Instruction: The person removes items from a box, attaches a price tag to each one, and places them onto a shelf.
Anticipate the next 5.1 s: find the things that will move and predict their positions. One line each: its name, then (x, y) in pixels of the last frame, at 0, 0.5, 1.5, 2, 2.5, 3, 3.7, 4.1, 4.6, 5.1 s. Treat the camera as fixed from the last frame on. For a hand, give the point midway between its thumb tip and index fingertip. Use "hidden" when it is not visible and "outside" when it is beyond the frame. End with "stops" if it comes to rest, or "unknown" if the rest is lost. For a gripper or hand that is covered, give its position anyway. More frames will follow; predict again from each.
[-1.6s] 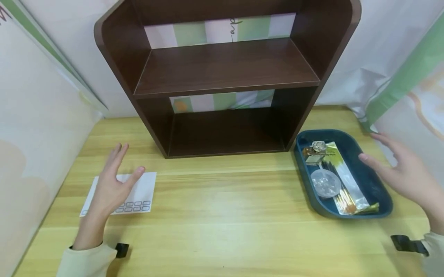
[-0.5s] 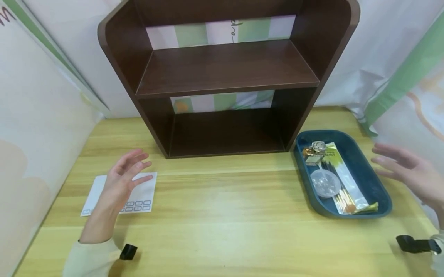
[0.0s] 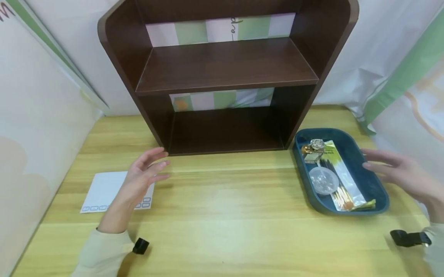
left hand: (174, 156) (205, 159) (268, 163) (300, 172) (322, 177) (334, 176) (341, 177) (340, 179) stops

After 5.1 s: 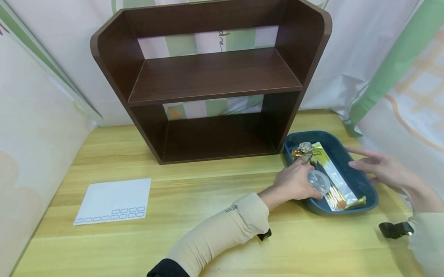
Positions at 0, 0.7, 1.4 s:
left hand: (328, 183) (335, 182) (335, 174)

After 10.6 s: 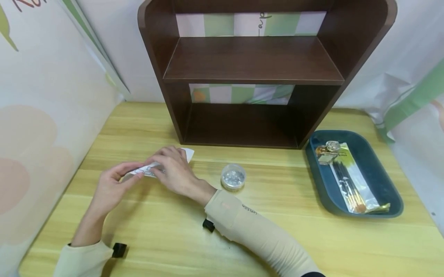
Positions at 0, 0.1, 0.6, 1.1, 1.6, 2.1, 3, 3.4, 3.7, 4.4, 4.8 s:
small blue-bordered price sticker: hidden hidden hidden hidden hidden hidden (171, 174) (194, 174) (213, 172) (237, 173) (236, 174)
left hand: (152, 170) (152, 169) (151, 168) (152, 169) (154, 170) (154, 170) (154, 174) (160, 178) (161, 181) (162, 179) (188, 173)
right hand: (158, 168) (158, 167) (157, 168) (160, 168) (162, 168) (163, 170) (181, 174) (205, 175) (222, 173) (246, 174) (248, 175)

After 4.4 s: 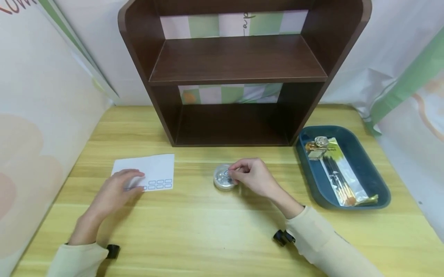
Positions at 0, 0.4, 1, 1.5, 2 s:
left hand: (153, 183) (179, 175) (215, 173) (228, 175) (233, 176)

